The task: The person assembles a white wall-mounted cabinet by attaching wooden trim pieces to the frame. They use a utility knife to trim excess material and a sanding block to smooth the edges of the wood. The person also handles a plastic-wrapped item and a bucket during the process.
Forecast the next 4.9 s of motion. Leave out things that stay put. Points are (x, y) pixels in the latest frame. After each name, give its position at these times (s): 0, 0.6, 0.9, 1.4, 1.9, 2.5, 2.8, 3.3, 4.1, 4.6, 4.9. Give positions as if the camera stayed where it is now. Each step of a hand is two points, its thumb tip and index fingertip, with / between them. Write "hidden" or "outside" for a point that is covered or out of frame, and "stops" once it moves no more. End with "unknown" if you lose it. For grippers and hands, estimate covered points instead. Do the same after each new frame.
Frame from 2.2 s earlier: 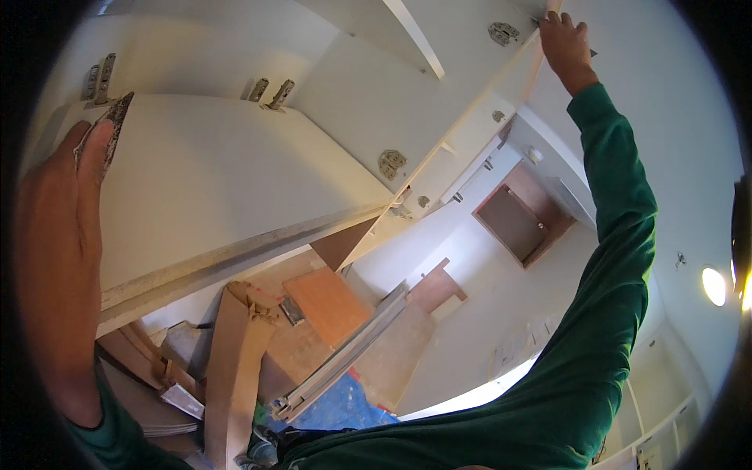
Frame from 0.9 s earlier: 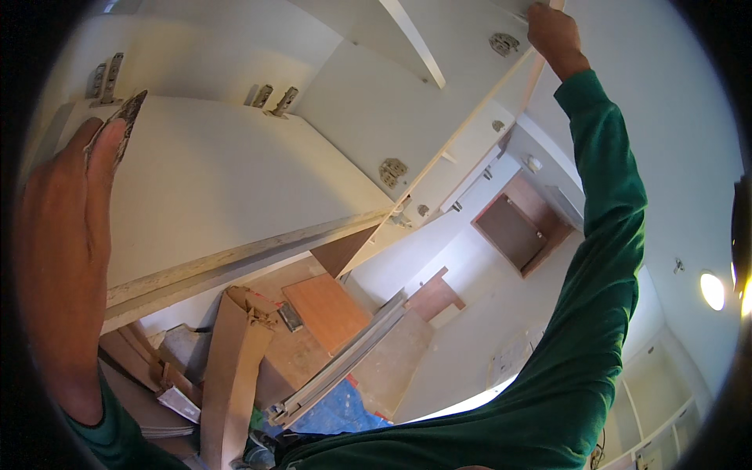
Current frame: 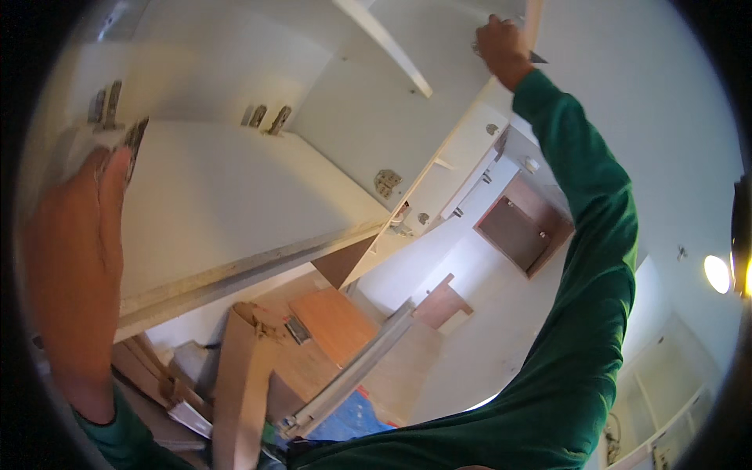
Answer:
worn dark sandpaper piece: (135, 143) (139, 156) (139, 159) (133, 159) (129, 163) (123, 162) (127, 160) (122, 172) (131, 169) (126, 168) (126, 173)
black flat scraper blade: (535, 58) (491, 73) (532, 45) (522, 81) (525, 88) (520, 82) (522, 81) (537, 96) (409, 367) (432, 331) (448, 302)
left hand: (113, 189)/(113, 157) (126, 158)/(110, 185) (133, 153)/(117, 182) (119, 149)/(100, 181) (115, 142)/(98, 175) (111, 147)/(94, 176) (112, 146)/(96, 184) (105, 138)/(92, 176) (93, 143)/(74, 190) (117, 150)/(96, 191) (120, 147)/(100, 191)
right hand: (489, 46)/(493, 42) (463, 69)/(464, 63) (547, 57)/(549, 59) (527, 63)/(525, 59) (534, 70)/(525, 70) (513, 43)/(521, 47) (502, 34)/(511, 34) (548, 65)/(552, 67) (407, 361)/(394, 362) (349, 360)/(343, 365) (370, 344)/(360, 347)

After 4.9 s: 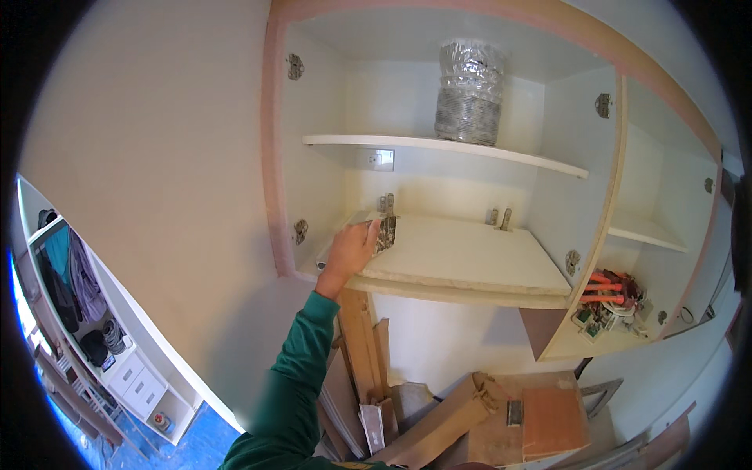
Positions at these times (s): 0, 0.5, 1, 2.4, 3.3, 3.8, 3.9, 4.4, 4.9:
worn dark sandpaper piece: (384, 234) (388, 232) (378, 232) (382, 226) (389, 219) stops
black flat scraper blade: (628, 394) (664, 317) (586, 53) (435, 10) (323, 26) (325, 20) (325, 20) (317, 22) (317, 27)
right hand: (556, 436)/(549, 437) (662, 321)/(675, 307) (594, 67)/(598, 61) (441, 20)/(444, 13) (327, 34)/(338, 24) (330, 31)/(336, 21) (326, 29)/(332, 20) stops

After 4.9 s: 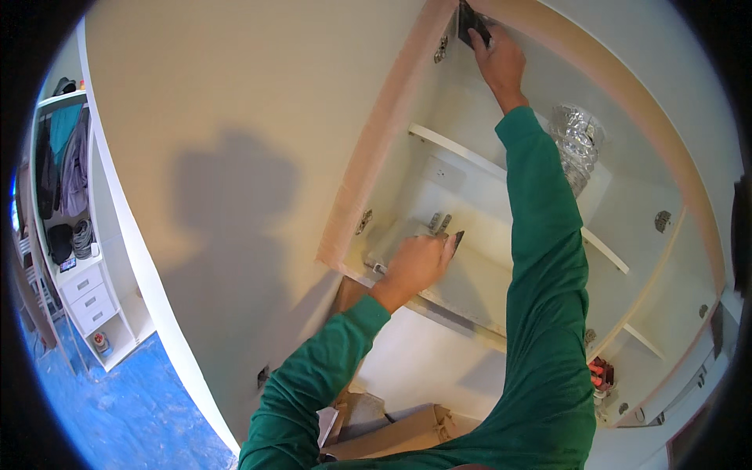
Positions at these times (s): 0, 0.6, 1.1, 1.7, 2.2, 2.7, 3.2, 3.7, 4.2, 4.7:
worn dark sandpaper piece: (457, 241) (455, 242) (453, 228) (612, 73) (631, 98) (643, 114) (653, 129) (660, 140) (691, 190) (690, 164)
black flat scraper blade: (471, 25) (472, 35) (506, 184) (606, 334) (591, 346) (592, 387) (553, 391) (553, 388) stops
left hand: (454, 242)/(442, 254) (452, 238)/(438, 251) (440, 237)/(442, 220) (588, 95)/(612, 78) (631, 129)/(642, 110) (677, 205)/(686, 192) (651, 156)/(657, 139) (657, 164)/(664, 148) (682, 210)/(690, 199) (683, 190)/(689, 176)
right hand: (475, 32)/(482, 29) (466, 48)/(472, 40) (526, 206)/(523, 180) (599, 347)/(609, 335) (590, 356)/(591, 352) (592, 397)/(590, 390) (557, 395)/(556, 396) stops

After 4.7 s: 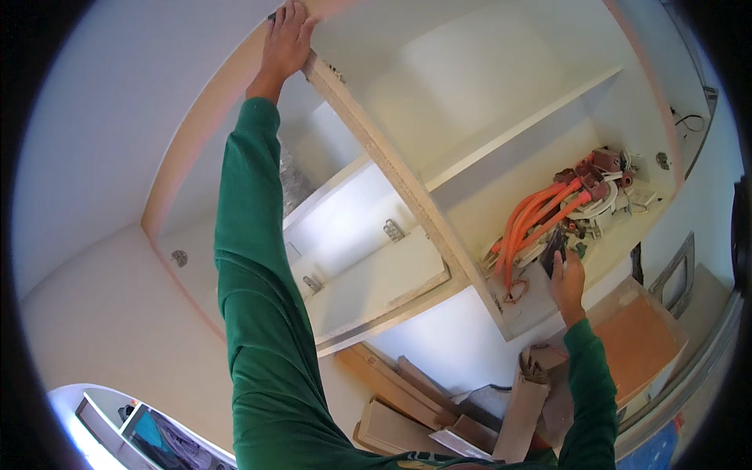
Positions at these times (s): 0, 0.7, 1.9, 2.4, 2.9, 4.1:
worn dark sandpaper piece: (280, 15) (287, 46) (295, 63) (327, 82) (383, 130) (337, 23)
left hand: (313, 24)/(307, 4) (308, 60)/(303, 36) (343, 63)/(321, 40) (369, 95)/(348, 66) (419, 158)/(409, 119) (344, 42)/(337, 17)
right hand: (558, 253)/(562, 252) (563, 251)/(569, 248) (566, 250)/(570, 249) (564, 249)/(566, 249) (569, 245)/(577, 244) (565, 250)/(570, 250)

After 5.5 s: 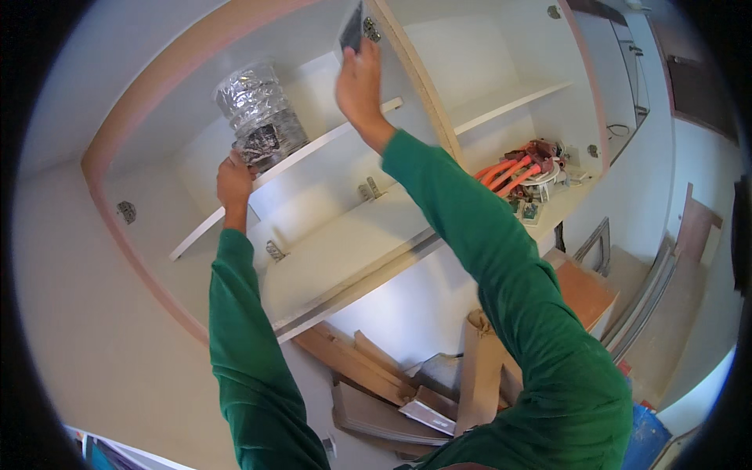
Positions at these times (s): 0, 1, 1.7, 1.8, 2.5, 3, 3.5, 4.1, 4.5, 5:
worn dark sandpaper piece: (259, 145) (270, 142) (269, 143) (273, 141) (231, 141) (250, 9) (280, 2) (314, 3) outside outside
black flat scraper blade: (353, 31) (338, 3) (333, 9) (354, 5) (402, 128) (517, 179) (517, 204) stops
left hand: (237, 148)/(247, 159) (248, 147)/(252, 160) (249, 147)/(252, 159) (248, 147)/(252, 160) (210, 154)/(224, 150) (230, 29)/(225, 12) (289, 12)/outside (317, 14)/outside (360, 3)/outside outside
right hand: (351, 53)/(359, 33) (328, 11)/(344, 1) (328, 24)/(340, 13) (332, 23)/(344, 12) (419, 149)/(405, 117) (521, 193)/(520, 178) (517, 214)/(517, 201) (519, 215)/(518, 205) stops

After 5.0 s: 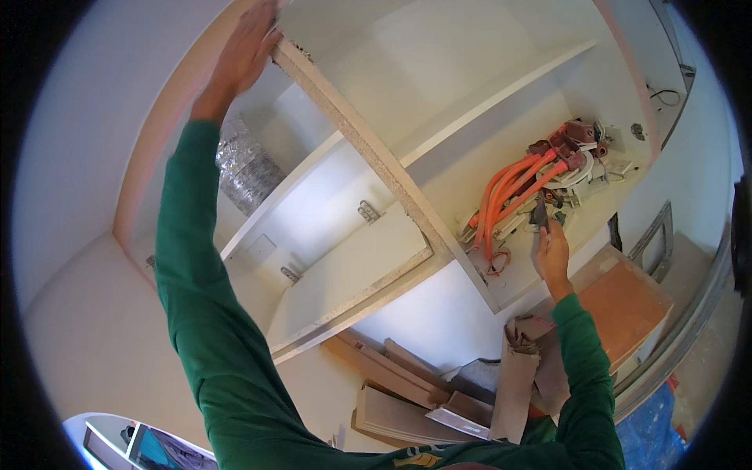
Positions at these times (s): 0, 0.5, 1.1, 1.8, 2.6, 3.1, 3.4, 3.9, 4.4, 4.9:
worn dark sandpaper piece: (249, 39) (264, 26) outside outside (366, 55) (369, 55) (375, 39) (417, 397) outside outside
black flat scraper blade: (541, 213) (537, 217) (532, 219) (529, 225) (469, 4) outside outside (628, 271) (554, 412) (498, 413)
left hand: (273, 34)/(267, 5) (259, 47)/(250, 18) outside (303, 7)/outside (355, 55)/(352, 83) (360, 56)/(359, 73) (383, 52)/(380, 50) (481, 346)/(469, 336) outside outside
right hand: (542, 231)/(541, 219) (539, 232)/(542, 215) (533, 239)/(536, 219) (533, 238)/(536, 221) (481, 10)/(486, 5) outside outside (635, 278)/(637, 282) (563, 398)/(563, 402) (500, 398)/(504, 395)

